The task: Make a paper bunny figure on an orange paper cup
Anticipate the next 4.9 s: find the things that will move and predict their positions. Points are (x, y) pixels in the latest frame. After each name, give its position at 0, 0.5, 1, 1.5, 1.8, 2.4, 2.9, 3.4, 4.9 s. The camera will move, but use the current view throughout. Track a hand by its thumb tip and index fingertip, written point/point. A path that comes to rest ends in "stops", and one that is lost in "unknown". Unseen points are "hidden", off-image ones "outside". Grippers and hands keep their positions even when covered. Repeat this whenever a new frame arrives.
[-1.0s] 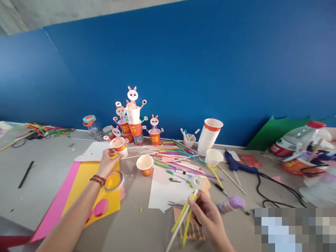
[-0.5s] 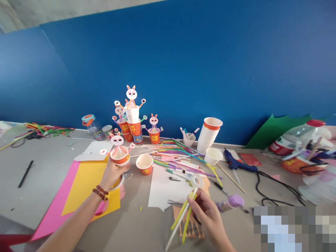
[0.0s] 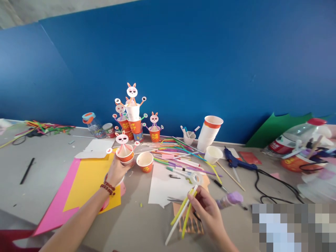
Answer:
bundle of yellow and white straws: (184, 208) (184, 206) (180, 217) (179, 218) (176, 215) (134, 195) (130, 193) (131, 188) (131, 188)
black-handled scissors: (178, 201) (178, 201) (178, 201) (178, 201) (178, 201) (181, 201) (182, 202) (201, 219) (232, 243)
left hand: (134, 161)/(124, 150) (125, 174)/(117, 167) (181, 216)/(175, 217) (179, 214)/(174, 215) (177, 211)/(173, 214) (137, 191)/(139, 185) (131, 186)/(134, 176) (159, 208)/(163, 195) (156, 198)/(159, 200)
right hand: (189, 194)/(192, 201) (188, 192)/(192, 200) (182, 199)/(183, 202) (175, 205)/(178, 208) (176, 203)/(180, 211) (186, 203)/(181, 203) (190, 205)/(183, 205) (216, 234)/(202, 225) (194, 196)/(189, 186)

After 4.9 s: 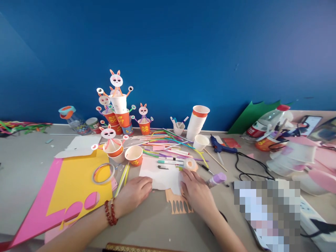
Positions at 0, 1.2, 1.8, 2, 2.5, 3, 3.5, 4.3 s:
left hand: (149, 188)/(152, 190) (153, 193)/(157, 188) (163, 184)/(163, 180) (163, 188)/(165, 183) (163, 177)/(160, 179) (164, 197)/(165, 184) (159, 193)/(161, 177) (161, 167)/(166, 162)
right hand: (185, 182)/(180, 174) (177, 183)/(171, 176) (170, 183)/(168, 177) (170, 184)/(167, 180) (178, 185)/(172, 181) (173, 191)/(167, 185) (189, 197)/(182, 192) (180, 194)/(173, 190)

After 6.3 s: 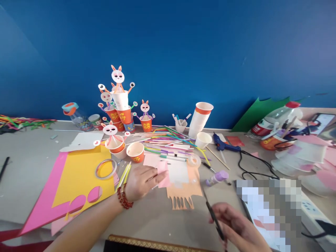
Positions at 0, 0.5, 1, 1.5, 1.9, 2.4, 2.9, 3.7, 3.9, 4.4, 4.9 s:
black-handled scissors: (211, 210) (175, 173) (179, 170) (177, 171) (176, 171) (175, 175) (164, 185) stops
small pink paper piece: (163, 173) (164, 174) (163, 186) (163, 174) (162, 175) (155, 165) (153, 163) (155, 163) stops
left hand: (157, 177)/(169, 172) (157, 180)/(163, 168) (163, 183)/(157, 186) (164, 177)/(165, 176) (167, 178)/(167, 182) (160, 169)/(161, 174) (157, 166)/(158, 171) stops
right hand: (211, 214)/(205, 208) (166, 181)/(175, 177) (168, 180)/(177, 173) (166, 181)/(175, 176) (167, 179)/(175, 176) (171, 178)/(174, 182) (164, 195)/(168, 196) stops

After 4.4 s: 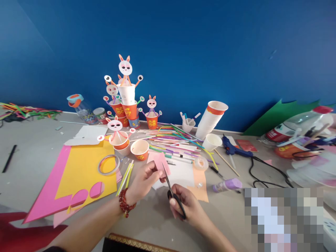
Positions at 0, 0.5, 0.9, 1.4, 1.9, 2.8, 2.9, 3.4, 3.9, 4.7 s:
black-handled scissors: (171, 190) (171, 190) (171, 190) (171, 189) (171, 190) (189, 181) (188, 180) (187, 180) (191, 177) (176, 190)
small pink paper piece: (161, 165) (161, 165) (161, 165) (161, 165) (161, 164) (173, 187) (173, 193) (174, 176) (175, 175) (168, 168)
left hand: (164, 170)/(166, 174) (164, 170)/(166, 173) (164, 170)/(166, 173) (165, 169)/(166, 173) (165, 170)/(165, 174) (168, 191)/(167, 198) (171, 198)/(168, 204) (172, 178)/(167, 186) (174, 181)/(171, 188) (164, 172)/(162, 180)
right hand: (170, 199)/(175, 200) (169, 199)/(175, 200) (169, 199)/(175, 200) (169, 199)/(175, 201) (167, 198)/(176, 201) (175, 189)/(181, 182) (174, 190)/(181, 183) (173, 183)/(180, 180) (177, 179)/(182, 178) (173, 200)/(182, 200)

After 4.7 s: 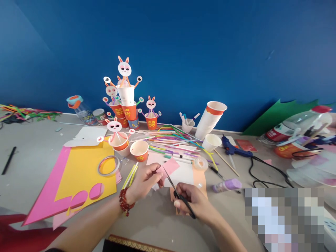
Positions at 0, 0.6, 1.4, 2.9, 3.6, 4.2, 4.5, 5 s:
black-handled scissors: (176, 191) (175, 191) (187, 179) (191, 208) stops
small pink paper piece: (167, 169) (167, 169) (175, 164) (168, 177) (170, 178) stops
left hand: (163, 173)/(162, 181) (163, 173)/(162, 180) (178, 161)/(175, 165) (170, 176)/(170, 186) (172, 177)/(171, 187) (171, 177)/(169, 184) stops
right hand: (173, 201)/(182, 200) (172, 199)/(181, 201) (180, 180)/(190, 190) (170, 176)/(170, 181) (171, 176)/(174, 180) stops

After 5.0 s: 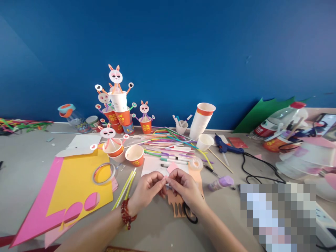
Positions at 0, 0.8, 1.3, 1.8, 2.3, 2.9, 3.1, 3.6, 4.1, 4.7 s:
black-handled scissors: (188, 209) (185, 199) (197, 196) (174, 199) (175, 197) (176, 197) (175, 198) (176, 199) (176, 201) (178, 203)
small pink paper piece: (167, 180) (162, 175) (162, 174) (168, 175) (168, 175) (168, 175) (168, 175) (168, 179) (165, 181) (165, 182)
left hand: (168, 179)/(165, 186) (165, 173)/(162, 183) (163, 172)/(163, 179) (166, 175)/(169, 182) (169, 175)/(170, 182) (168, 176)/(170, 183) (168, 176)/(170, 183) (167, 177)/(167, 184) (166, 180)/(165, 187) (165, 182)/(165, 187)
right hand: (166, 176)/(171, 182) (195, 205)/(194, 200) (197, 204)/(196, 201) (171, 207)/(175, 210) (169, 203)/(179, 209) (169, 203)/(179, 208) (170, 204)/(178, 210) (170, 207)/(181, 211) (172, 209)/(184, 214) (173, 211)/(186, 216)

